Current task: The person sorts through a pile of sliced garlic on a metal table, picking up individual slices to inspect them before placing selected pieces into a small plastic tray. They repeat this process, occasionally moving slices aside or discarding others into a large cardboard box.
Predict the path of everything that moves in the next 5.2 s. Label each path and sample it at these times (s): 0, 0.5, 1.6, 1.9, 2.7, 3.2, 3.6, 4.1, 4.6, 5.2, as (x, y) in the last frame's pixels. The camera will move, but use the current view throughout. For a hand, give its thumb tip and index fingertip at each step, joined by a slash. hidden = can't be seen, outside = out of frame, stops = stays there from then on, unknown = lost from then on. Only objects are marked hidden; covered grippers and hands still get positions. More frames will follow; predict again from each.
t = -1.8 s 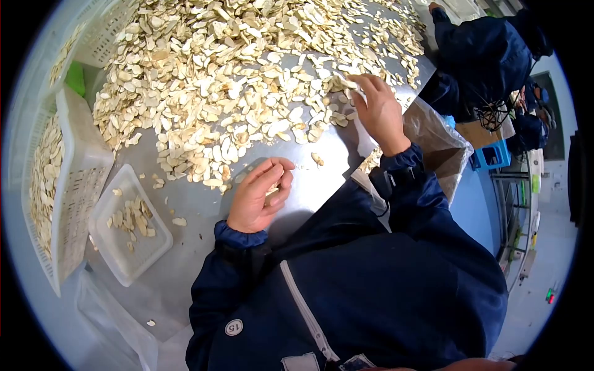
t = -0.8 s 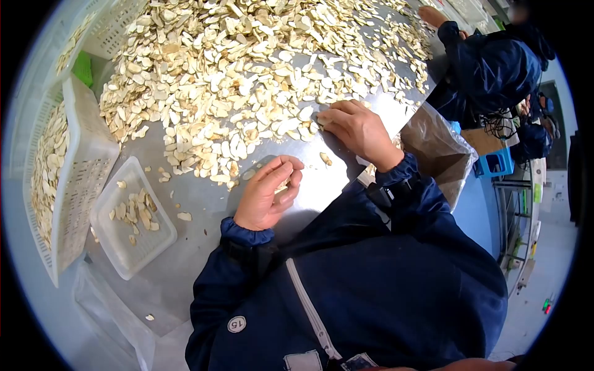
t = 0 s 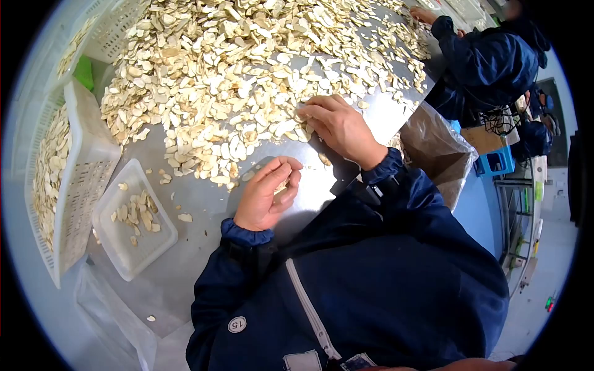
handful of pale garlic slices: (279, 186) hidden hidden (276, 174) (282, 195) (287, 200) (287, 198) (281, 194) (289, 198) hidden
left hand: (287, 166)/(298, 166) (280, 158)/(288, 152) (271, 158)/(276, 161) (260, 151)/(283, 161) (294, 177)/(305, 175) (299, 181)/(312, 183) (298, 180)/(311, 183) (289, 175)/(300, 178) (297, 183)/(307, 178) (310, 191)/(311, 175)
right hand: (316, 120)/(307, 111) (302, 129)/(298, 128) (296, 147)/(292, 149) (295, 149)/(291, 134) (310, 117)/(308, 106) (311, 99)/(295, 86) (278, 99)/(269, 88) (264, 100)/(256, 96) (235, 106)/(225, 97) (209, 120)/(185, 116)

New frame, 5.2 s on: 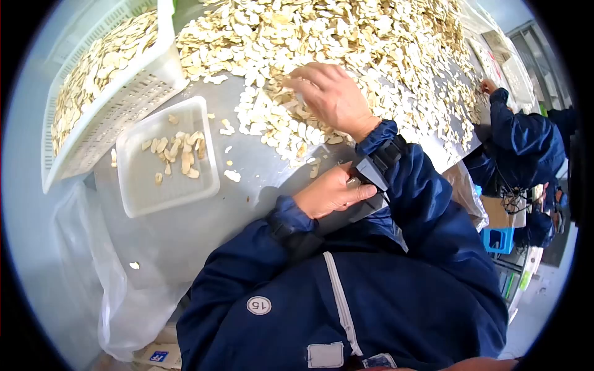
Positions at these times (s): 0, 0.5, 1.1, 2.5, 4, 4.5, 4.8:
handful of pale garlic slices: hidden hidden hidden (335, 165) (341, 181) stops
left hand: (376, 192)/(375, 181) (378, 200)/(383, 208) (376, 210)/(377, 222) (324, 131)/(354, 146) (355, 164)/(362, 169) stops
right hand: (307, 95)/(289, 79) (319, 98)/(312, 89) (345, 96)/(332, 92) (354, 124)/(347, 116) (352, 120)/(351, 113) (367, 120)/(365, 111) (390, 125)/(385, 116)

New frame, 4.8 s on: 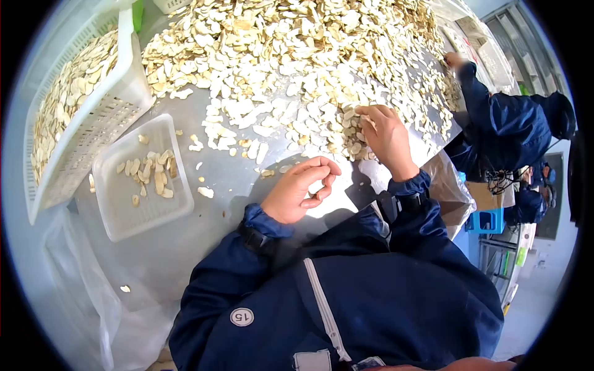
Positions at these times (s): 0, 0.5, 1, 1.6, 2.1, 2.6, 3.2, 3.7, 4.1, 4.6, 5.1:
handful of pale garlic slices: (315, 187) (315, 187) (319, 193) (317, 181) (317, 185) (319, 187) (327, 208) (332, 206) (335, 205) (335, 212) hidden
left hand: (328, 170)/(336, 174) (329, 170)/(336, 173) (334, 176)/(341, 182) (316, 154)/(334, 164) (326, 168)/(332, 173) (329, 170)/(336, 174) (341, 199)/(348, 205) (347, 213)/(349, 221) (346, 214)/(348, 223) (344, 220)/(345, 229) (345, 215)/(348, 223)
right hand: (363, 124)/(357, 114) (363, 117)/(362, 112) (332, 132)/(328, 121) (344, 135)/(336, 135) (391, 150)/(388, 144) (351, 131)/(348, 123) (325, 133)/(323, 126) (345, 120)/(342, 111) (331, 128)/(331, 121) (310, 170)/(305, 162) (331, 138)/(335, 129)

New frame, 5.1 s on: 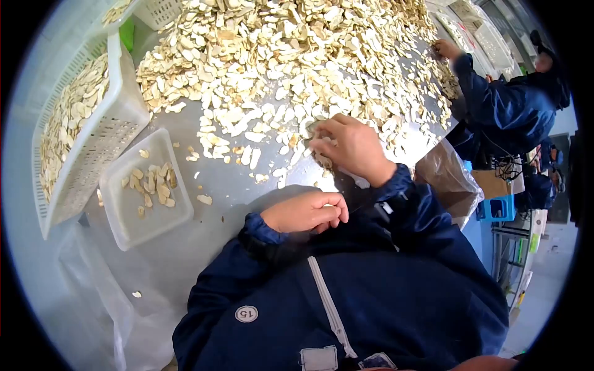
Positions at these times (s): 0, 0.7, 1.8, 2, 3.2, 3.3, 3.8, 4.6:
narrow garlic slice: hidden hidden hidden hidden (381, 131) (383, 133) (369, 119) hidden
left hand: (338, 215)/(343, 222) (339, 209)/(343, 217) (310, 157)/(326, 181) (313, 158)/(326, 180) (322, 171)/(323, 184) (321, 171)/(323, 184) (324, 177)/(332, 182) (321, 172)/(327, 181)
right hand: (320, 138)/(324, 129) (313, 130)/(311, 122) (386, 166)/(385, 159) (398, 143)/(403, 130) (392, 136)/(392, 132) (392, 139)/(393, 134) (375, 129)/(373, 122) (369, 167)/(368, 143)

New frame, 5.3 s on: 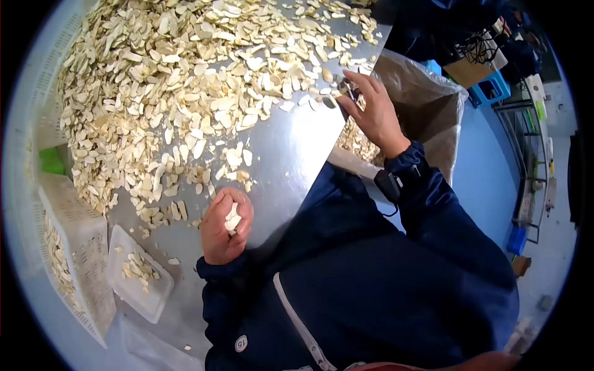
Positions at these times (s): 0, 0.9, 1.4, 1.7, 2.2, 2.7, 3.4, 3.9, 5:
handful of pale garlic slices: (232, 218) (240, 197) (240, 199) (241, 197) (244, 196) (246, 196) (240, 199) stops
left hand: (227, 194)/(240, 204) (236, 173)/(255, 173) (236, 173)/(254, 173) (236, 173)/(255, 171) (236, 182)/(253, 178) (256, 196)/(254, 176) (235, 175)/(251, 174) (237, 175)/(253, 174) (226, 169)/(249, 184)
right hand: (344, 100)/(349, 74) (304, 51)/(312, 44) (313, 64)/(310, 49) (295, 78)/(295, 68) (154, 229)/(141, 216) (296, 153)/(301, 150) (278, 98)/(274, 87) (255, 131)/(244, 119) (308, 138)/(306, 131)

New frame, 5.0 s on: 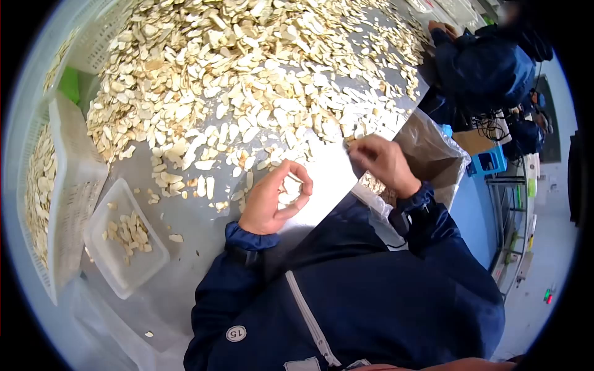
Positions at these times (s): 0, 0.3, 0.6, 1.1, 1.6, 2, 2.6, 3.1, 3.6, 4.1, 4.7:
handful of pale garlic slices: (290, 190) (291, 194) (290, 198) (295, 206) (296, 204) (295, 194) (295, 200) stops
left hand: (284, 161)/(301, 180) (289, 166)/(295, 185) (292, 167)/(294, 187) (309, 183)/(312, 202) (307, 178)/(311, 199) (289, 160)/(308, 182) (299, 179)/(307, 185) (297, 172)/(306, 181) (299, 173)/(306, 180) (299, 174)/(306, 179) (307, 178)/(313, 182)
right hand: (354, 159)/(353, 152) (359, 145)/(356, 136) (325, 146)/(321, 124) (303, 142)/(289, 137) (311, 145)/(306, 134) (320, 142)/(319, 133) (338, 142)/(333, 128) (342, 167)/(335, 155) (340, 167)/(332, 157) stops

